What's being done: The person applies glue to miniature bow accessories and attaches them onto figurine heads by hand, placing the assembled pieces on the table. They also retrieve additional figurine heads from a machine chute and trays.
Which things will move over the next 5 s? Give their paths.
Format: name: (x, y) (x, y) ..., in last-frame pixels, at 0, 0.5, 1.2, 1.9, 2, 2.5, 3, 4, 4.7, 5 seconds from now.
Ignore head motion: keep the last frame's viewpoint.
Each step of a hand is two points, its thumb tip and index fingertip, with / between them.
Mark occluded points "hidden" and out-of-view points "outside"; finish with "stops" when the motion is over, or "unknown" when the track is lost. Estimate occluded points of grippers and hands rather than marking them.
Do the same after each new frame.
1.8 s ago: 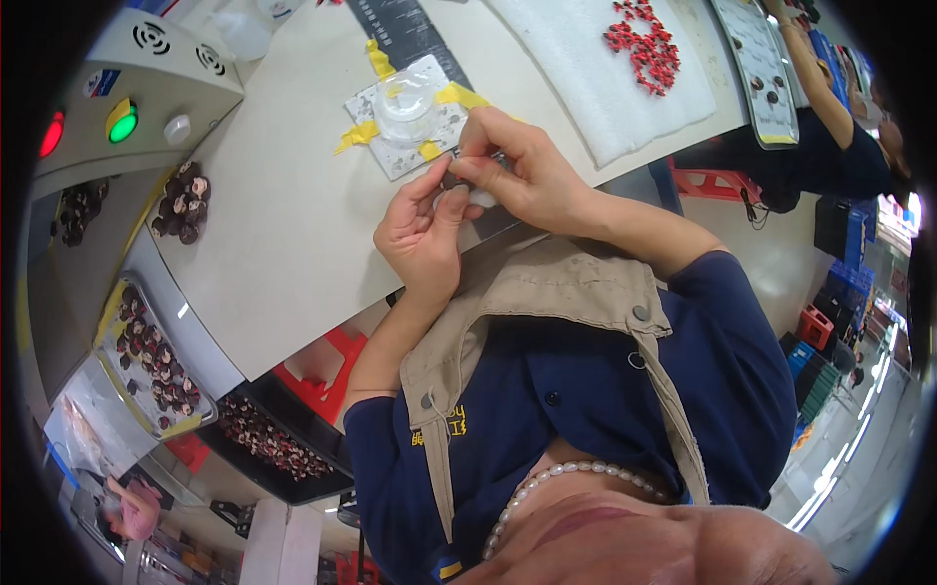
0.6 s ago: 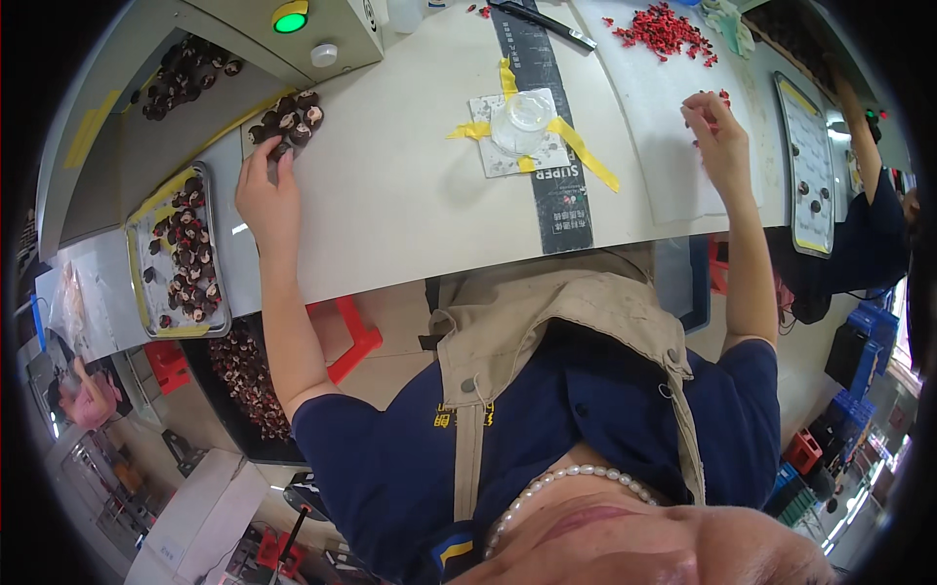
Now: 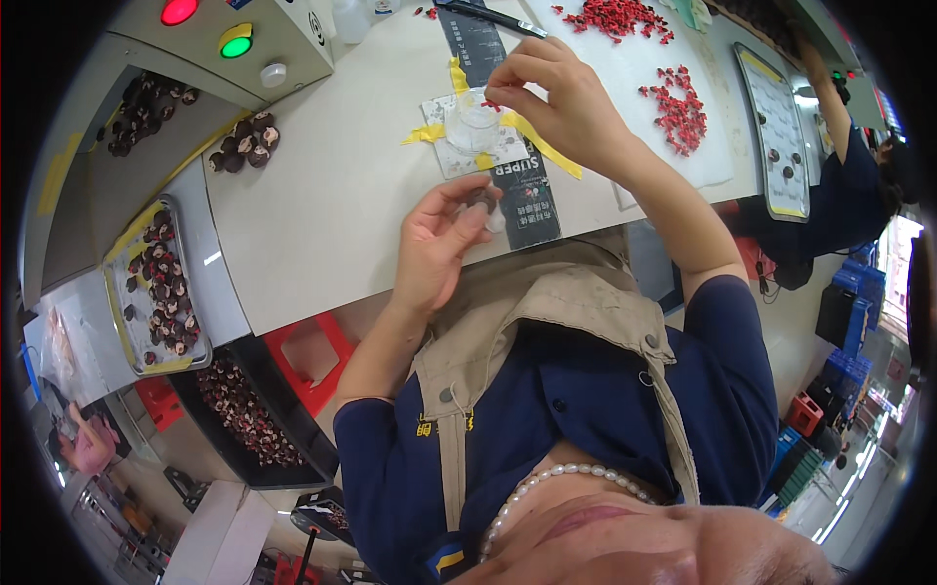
brown figurine head: (482, 202) (498, 181) (504, 174) (506, 190) (501, 190) (162, 302) hidden hidden hidden hidden
brown figurine head: hidden hidden hidden hidden hidden hidden (261, 156) (475, 184) (490, 178) (491, 172)
miniature red bow: (492, 104) (488, 104) (497, 146) (504, 185) (505, 190) hidden hidden hidden hidden hidden
miniature red bow: hidden hidden hidden hidden hidden hidden hidden (519, 102) (482, 101) (507, 160)
left hand: (476, 207)/(478, 174) (495, 188)/(493, 156) (504, 183)/(497, 151) (509, 202)/(500, 169) (493, 201)/(485, 169) (165, 286)/(151, 290) (270, 159)/(256, 147) (477, 191)/(470, 158) (486, 187)/(483, 155) (489, 180)/(484, 150)
right hand: (498, 91)/(501, 86) (500, 99)/(502, 96) (518, 159)/(529, 152) (520, 184)/(530, 180) (535, 175)/(535, 168) (646, 94)/(654, 92) (651, 88)/(646, 80) (525, 97)/(528, 91) (488, 95)/(497, 90) (513, 149)/(523, 149)

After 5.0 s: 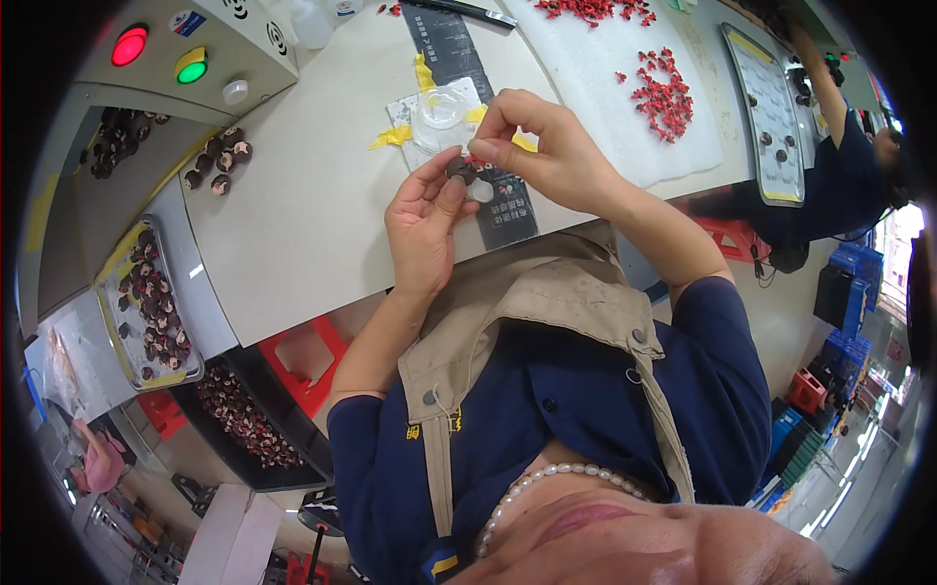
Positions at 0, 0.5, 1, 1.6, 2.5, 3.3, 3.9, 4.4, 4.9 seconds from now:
brown figurine head: (461, 171) (465, 175) (475, 187) (411, 198) (443, 199) (471, 214) (472, 210) (498, 232) (493, 226)
miniature red bow: (474, 159) (469, 167) (436, 180) (399, 195) (439, 208) (480, 223) (482, 220) (507, 239) (499, 239)
left hand: (458, 180)/(453, 148) (459, 183)/(452, 151) (474, 197)/(467, 167) (385, 205)/(404, 166) (432, 207)/(432, 161) (477, 226)/(464, 189) (482, 223)/(468, 186) (496, 248)/(494, 217) (484, 226)/(467, 170)
right hand: (479, 147)/(491, 146) (477, 162)/(490, 154) (487, 173)/(495, 176) (620, 66)/(634, 61) (468, 213)/(465, 181) (494, 218)/(500, 196) (495, 219)/(494, 192) (513, 258)/(486, 215) (498, 259)/(474, 208)

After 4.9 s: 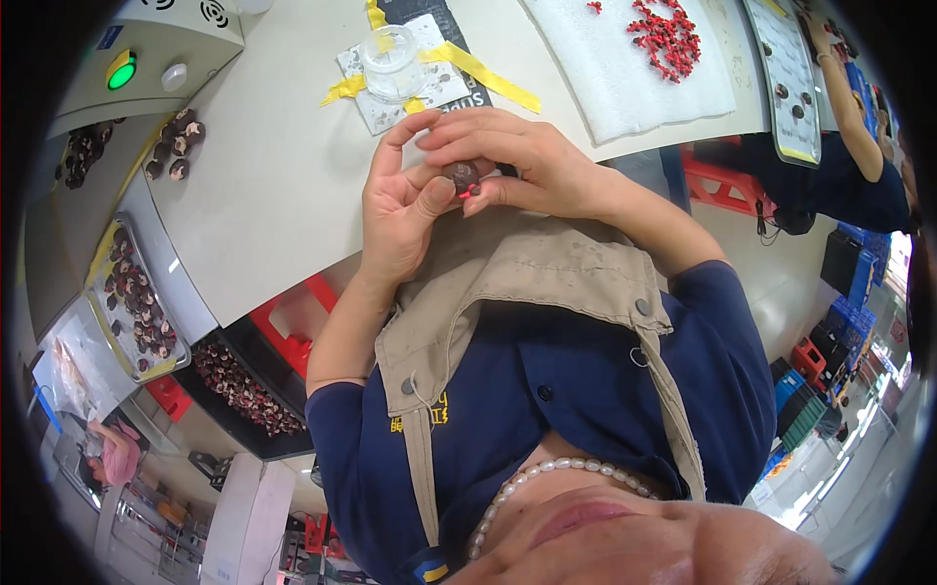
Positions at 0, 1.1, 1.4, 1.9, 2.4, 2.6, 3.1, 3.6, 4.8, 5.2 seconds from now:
brown figurine head: (463, 177) (459, 168) (461, 163) (463, 161) (458, 157) (463, 161) (468, 166) (463, 163) (476, 142) (475, 143)
miniature red bow: (470, 192) (465, 178) (466, 176) (467, 175) (462, 171) (465, 174) (467, 178) (460, 176) (469, 151) (462, 148)
left hand: (448, 178)/(433, 115) (476, 198)/(457, 129) (477, 192)/(460, 126) (438, 159)/(437, 102) (439, 156)/(437, 98) (444, 160)/(445, 104) (485, 192)/(452, 117) (478, 187)/(446, 117) (456, 145)/(470, 100) (449, 139)/(477, 100)
right hand: (471, 214)/(438, 157) (470, 179)/(448, 139) (480, 172)/(448, 135) (467, 178)/(448, 140) (464, 178)/(441, 130) (466, 185)/(445, 141) (481, 174)/(462, 149) (476, 171)/(456, 149) (465, 172)/(486, 119) (464, 176)/(487, 122)

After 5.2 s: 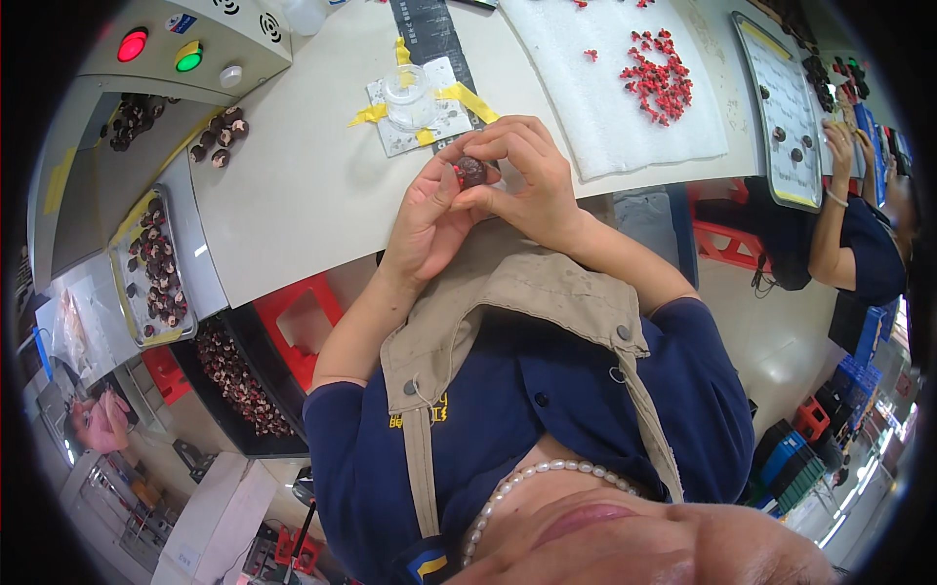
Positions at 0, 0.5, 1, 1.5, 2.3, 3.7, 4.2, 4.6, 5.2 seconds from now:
brown figurine head: (470, 173) (467, 170) (461, 171) (460, 179) (463, 181) (464, 219) (446, 229) (408, 222) (401, 216)
miniature red bow: (458, 175) (456, 173) (457, 169) (450, 164) (475, 174) (468, 227) hidden hidden hidden
left hand: (446, 166)/(478, 136) (439, 163)/(475, 135) (437, 168)/(466, 152) (419, 156)/(476, 158) (441, 175)/(471, 161) (498, 239)/(469, 194) (475, 225)/(459, 213) (425, 208)/(422, 205) (417, 205)/(424, 201)
right hand: (458, 200)/(481, 155) (454, 195)/(478, 152) (488, 149)/(475, 146) (470, 185)/(460, 153) (491, 176)/(486, 164) (486, 214)/(485, 187) (497, 209)/(484, 173) (456, 407)/(391, 391) (633, 464)/(580, 355)

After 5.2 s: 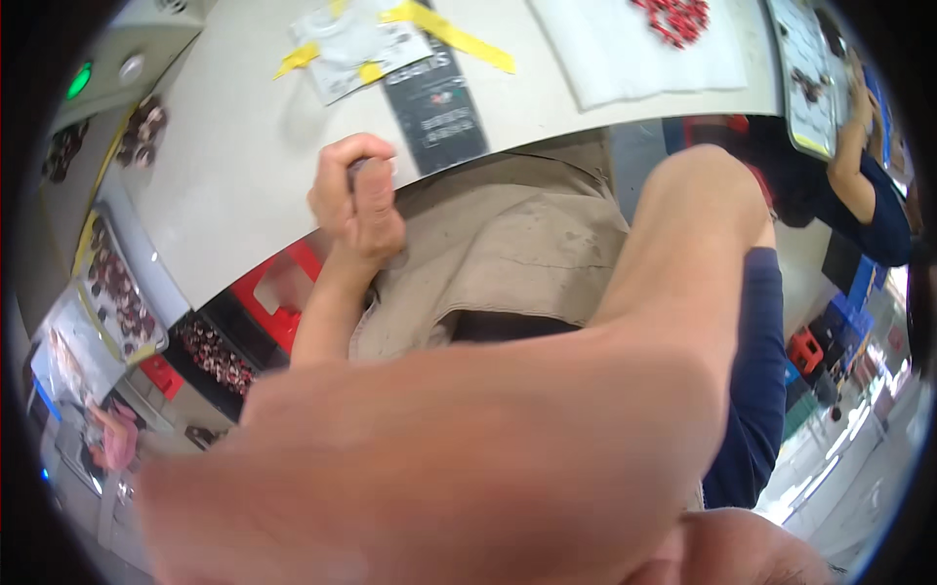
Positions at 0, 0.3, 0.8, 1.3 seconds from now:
brown figurine head: (357, 173) (368, 176) (416, 178) (427, 152)
left hand: (375, 157)/(385, 147) (387, 161)/(390, 148) (443, 159)/(427, 154) (471, 148)/(436, 128)
right hand: (665, 524)/(641, 494) (743, 487)/(841, 351) (496, 109)/(482, 61) (482, 108)/(474, 83)

